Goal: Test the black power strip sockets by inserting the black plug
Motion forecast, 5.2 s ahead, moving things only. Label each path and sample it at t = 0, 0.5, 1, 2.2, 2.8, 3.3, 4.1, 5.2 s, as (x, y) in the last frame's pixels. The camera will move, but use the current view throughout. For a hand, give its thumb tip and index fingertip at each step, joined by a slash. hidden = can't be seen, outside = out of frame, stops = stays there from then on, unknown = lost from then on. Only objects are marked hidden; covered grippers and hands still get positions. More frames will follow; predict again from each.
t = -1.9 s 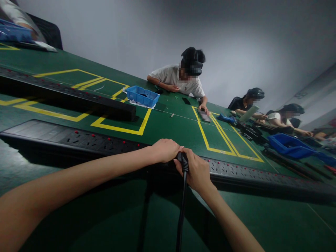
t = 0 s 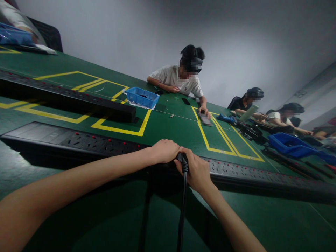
black plug with cord: (183, 160) (183, 161) (182, 160) (183, 160) (183, 161) (183, 161) (184, 161) (201, 161)
right hand: (178, 160)/(181, 151) (178, 160)/(181, 151) (178, 161)/(180, 151) (177, 161)/(180, 151) (177, 161)/(181, 151) (178, 161)/(181, 151) (178, 161)/(180, 151) (195, 159)/(196, 155)

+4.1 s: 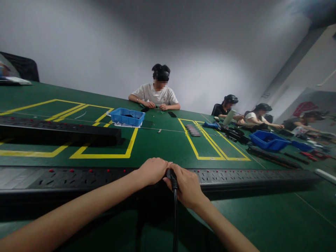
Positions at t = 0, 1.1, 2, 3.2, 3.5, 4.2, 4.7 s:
black plug with cord: (172, 177) (188, 175) (185, 178) stops
left hand: (168, 168)/(168, 169) (172, 165)/(167, 168) (171, 166)/(169, 168) (177, 169)/(177, 170) stops
right hand: (166, 179)/(168, 168) (183, 173)/(183, 169) (180, 176)/(181, 172) (181, 178)/(181, 167) stops

